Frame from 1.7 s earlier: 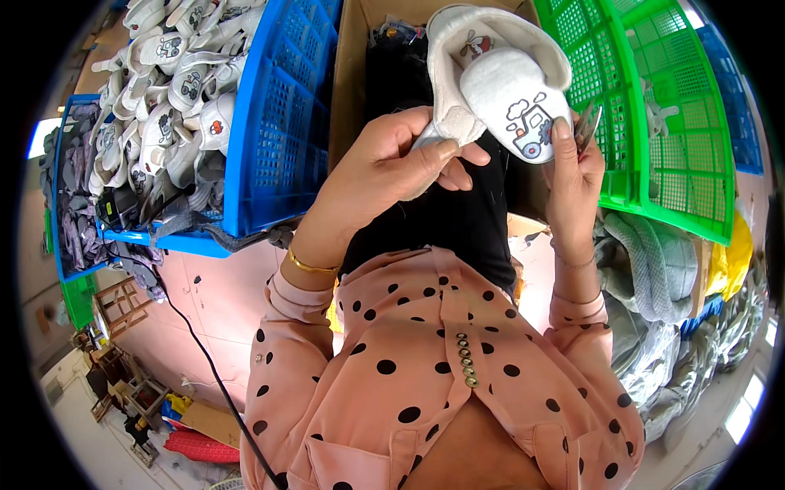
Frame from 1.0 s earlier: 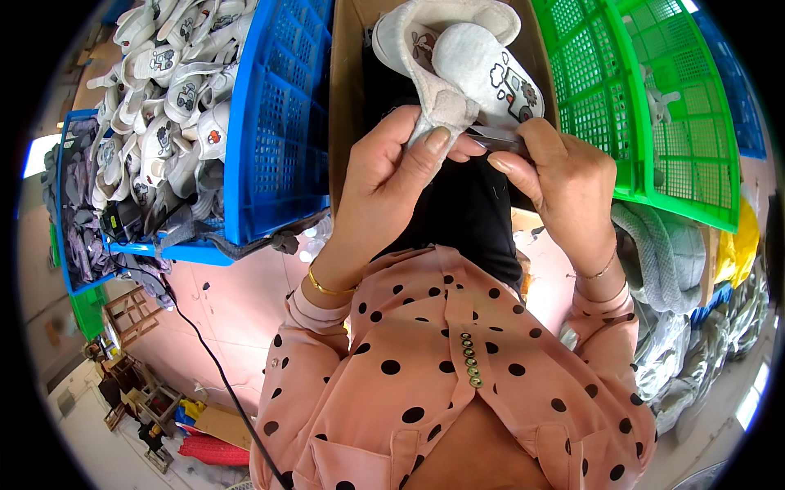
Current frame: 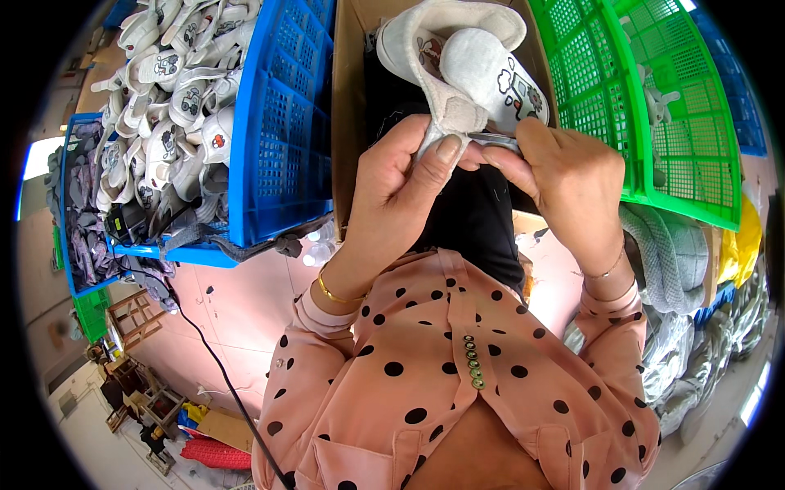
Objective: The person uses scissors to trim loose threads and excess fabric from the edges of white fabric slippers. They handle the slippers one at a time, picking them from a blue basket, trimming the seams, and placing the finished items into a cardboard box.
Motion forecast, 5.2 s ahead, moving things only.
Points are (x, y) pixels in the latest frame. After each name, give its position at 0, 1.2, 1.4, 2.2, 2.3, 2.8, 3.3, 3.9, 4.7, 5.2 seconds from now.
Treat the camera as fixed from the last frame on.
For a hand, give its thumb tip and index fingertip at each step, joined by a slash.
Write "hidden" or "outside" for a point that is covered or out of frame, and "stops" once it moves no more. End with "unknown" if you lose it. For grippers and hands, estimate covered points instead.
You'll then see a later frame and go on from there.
white fabric slipper with train print: (464, 71) (454, 94) (443, 92) (458, 99) (456, 100) (475, 182) (484, 163) hidden hidden hidden
white fabric slipper with train print: hidden hidden hidden hidden hidden hidden hidden (189, 87) (340, 179) (456, 228)
small thread scissors: (498, 142) (508, 188) (506, 175) (495, 182) (491, 182) (536, 155) (550, 156) (559, 156) (503, 135) (518, 207)
left hand: (456, 144)/(473, 137) (451, 162)/(467, 147) (457, 174)/(468, 153) (457, 160)/(478, 144) (461, 172)/(477, 158) (455, 173)/(446, 166) (392, 163)/(403, 150) (195, 96)/(174, 82) (304, 167)/(309, 133) (428, 209)/(435, 194)
right hand: (482, 158)/(540, 157) (476, 163)/(474, 132) (476, 172)/(473, 135) (496, 163)/(475, 117) (501, 158)/(480, 120) (493, 146)/(492, 169) (536, 110)/(543, 134) (570, 146)/(549, 151) (483, 150)/(459, 114) (484, 240)/(487, 204)

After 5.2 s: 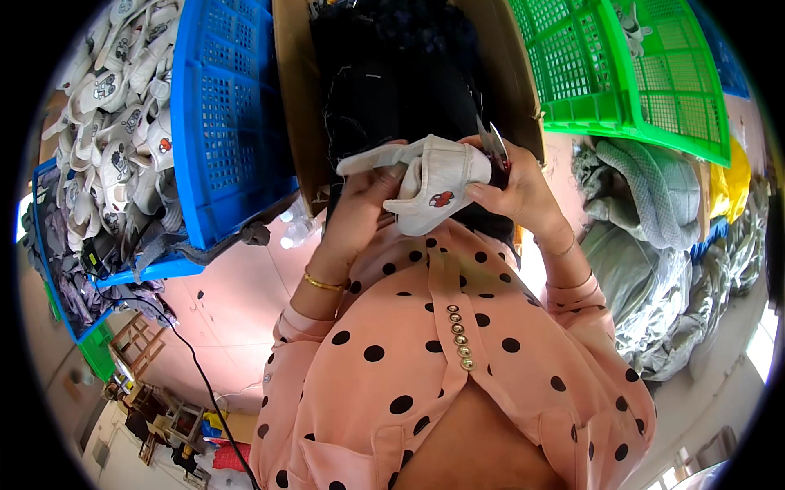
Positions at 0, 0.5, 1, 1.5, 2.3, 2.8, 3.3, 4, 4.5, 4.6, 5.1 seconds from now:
white fabric slipper with train print: (429, 181) (429, 185) (431, 195) (425, 192) (428, 195) (429, 196) (431, 202) (421, 207) (417, 211) (415, 214) (410, 210)
small thread scissors: (495, 148) (471, 172) (453, 192) (447, 190) (458, 196) (445, 192) (463, 194) (446, 201) (443, 202) stops
left hand: (396, 166)/(401, 148) (427, 407)/(451, 408) (419, 198)/(417, 180) (409, 177)/(410, 180) (405, 179)/(405, 179) (419, 184)/(415, 180) (415, 180)/(415, 178) (391, 181)/(390, 174) (413, 206)/(410, 192) (411, 202)/(408, 190) (400, 176)/(399, 186)
right hand: (463, 191)/(460, 150) (437, 209)/(461, 166) (417, 223)/(457, 181) (409, 221)/(451, 181) (448, 211)/(483, 199) (445, 207)/(480, 197) (445, 225)/(456, 178) (422, 231)/(439, 190) (420, 233)/(436, 191) stops

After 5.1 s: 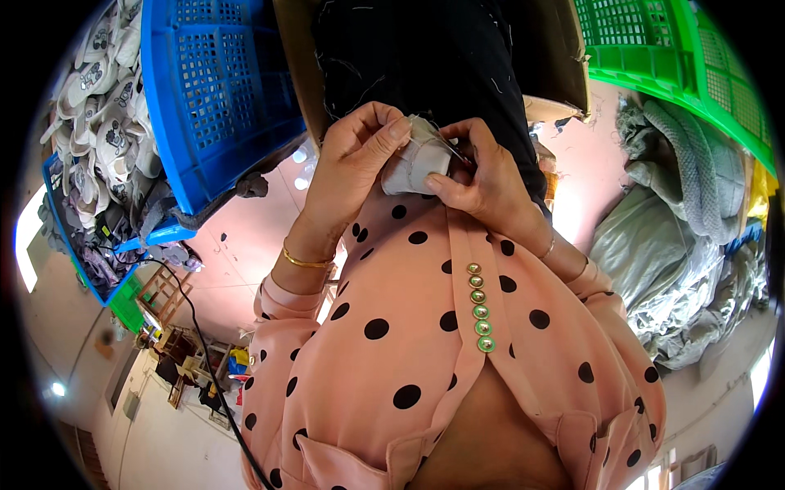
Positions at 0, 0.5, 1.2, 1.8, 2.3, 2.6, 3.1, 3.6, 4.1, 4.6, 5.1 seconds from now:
white fabric slipper with train print: (418, 159) (425, 165) (438, 150) (451, 109) (404, 64) (404, 61) (421, 80) (474, 128) (467, 150) (462, 148) (460, 142)
small thread scissors: (455, 149) (449, 140) (476, 137) (513, 120) (513, 93) (516, 94) (518, 89) (522, 92) (506, 103) stops
left hand: (403, 120)/(404, 131) (411, 123)/(411, 128) (352, 93)/(369, 92) (461, 153)/(441, 104) (429, 121)/(400, 79) (439, 121)/(399, 83) (469, 131)/(447, 111) (468, 141)/(454, 121) (454, 99)/(460, 110) (460, 123)/(462, 85) (457, 107)/(449, 108)
right hand: (424, 183)/(449, 137) (453, 155)/(486, 146) (464, 180)/(472, 123) (495, 150)/(522, 102) (514, 131)/(588, 119) (517, 129)/(596, 126) (482, 114)/(490, 53) (510, 130)/(483, 93) (475, 135)/(476, 109) stops

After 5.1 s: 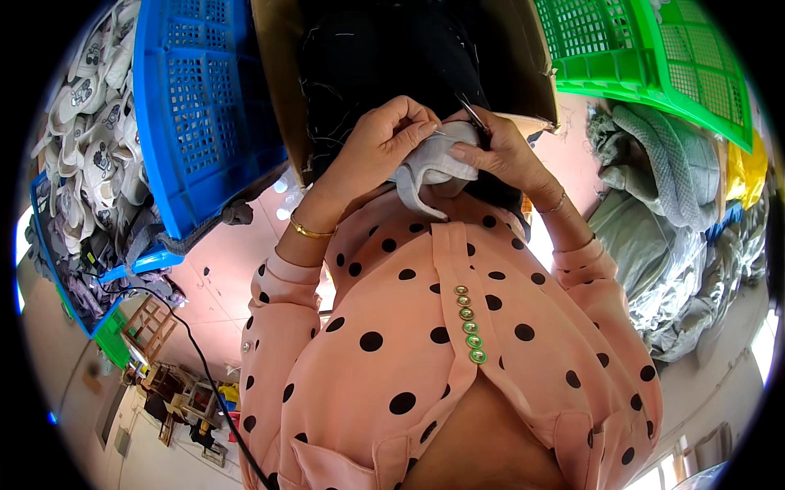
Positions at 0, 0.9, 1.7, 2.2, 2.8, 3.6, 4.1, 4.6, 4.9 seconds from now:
white fabric slipper with train print: (438, 162) (429, 166) (450, 168) (452, 173) (433, 169) (423, 214) (417, 220) stops
small thread scissors: (475, 118) hidden (482, 116) (469, 138) (468, 119) (458, 159) (449, 191) (436, 186) (436, 185)
left hand: (434, 127)/(426, 129) (420, 121)/(421, 129) (447, 111)/(432, 141) (447, 119)/(435, 149) (382, 177)/(403, 134) (416, 182)/(422, 177) (402, 174)/(410, 171) stops
right hand: (450, 154)/(448, 128) (444, 161)/(448, 130) (479, 137)/(489, 116) (471, 147)/(503, 142) (464, 129)/(496, 131) (439, 181)/(437, 176) (444, 213)/(477, 185) (437, 202)/(474, 184) (436, 201)/(472, 184)

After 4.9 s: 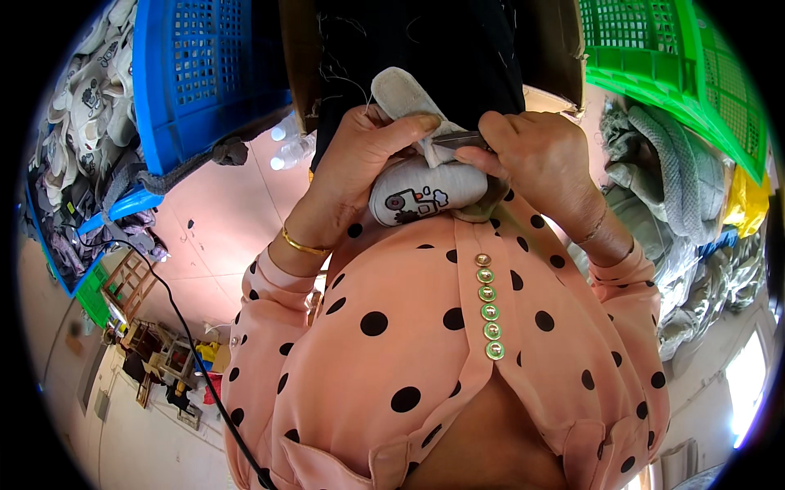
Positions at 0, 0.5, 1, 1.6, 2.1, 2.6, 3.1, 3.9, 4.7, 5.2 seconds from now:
white fabric slipper with train print: (434, 176) (435, 176) (436, 175) (436, 175) (435, 175) (435, 175) (436, 176) (454, 164) stops
small thread scissors: (464, 140) (474, 128) (466, 138) (465, 138) (465, 137) (462, 138) (487, 115) (495, 66) (496, 99) (491, 105)
left hand: (429, 120)/(435, 118) (430, 118)/(438, 121) (432, 115)/(439, 119) (433, 115)/(440, 119) (431, 114)/(439, 119) (432, 114)/(440, 119) (430, 114)/(438, 119) (448, 117)/(458, 115) (436, 107)/(449, 111) (447, 106)/(454, 115)
right hand: (462, 157)/(504, 144) (463, 150)/(504, 136) (462, 154)/(507, 143) (461, 153)/(505, 144) (461, 152)/(503, 142) (460, 152)/(505, 146) (465, 149)/(494, 124) (468, 83)/(472, 82) (492, 117)/(539, 110) (490, 117)/(536, 114)

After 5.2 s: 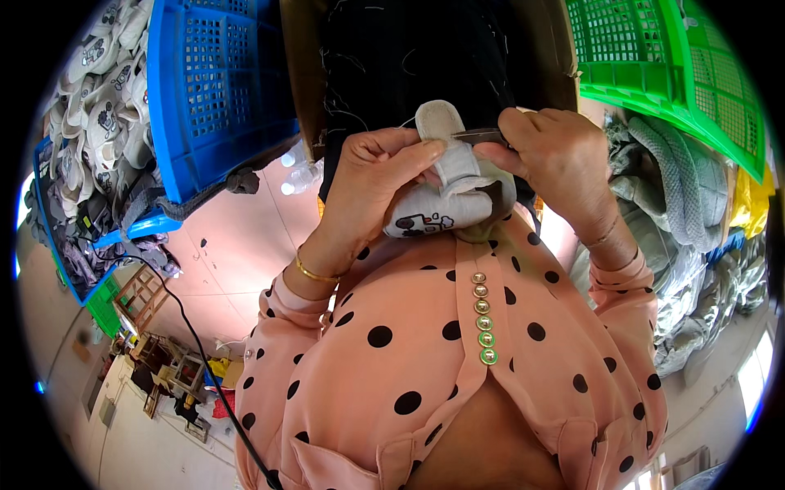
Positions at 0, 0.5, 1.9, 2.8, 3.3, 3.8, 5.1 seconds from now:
white fabric slipper with train print: (450, 196) (453, 192) (442, 141) (458, 116) (466, 118) (465, 171) (444, 151)
small thread scissors: (481, 136) (553, 57) (513, 65) (503, 63) (510, 61) (477, 83) (485, 104)
left hand: (437, 142)/(445, 150) (445, 156)/(452, 162) (387, 82)/(375, 61) (443, 113)/(440, 91) (482, 141)/(447, 70) (456, 145)/(452, 136) (446, 103)/(452, 107)
right hand: (480, 148)/(523, 142) (518, 78)/(542, 67) (484, 84)/(475, 94) (457, 74)/(471, 48) (497, 86)/(464, 45) (463, 102)/(456, 94) (493, 120)/(530, 111)

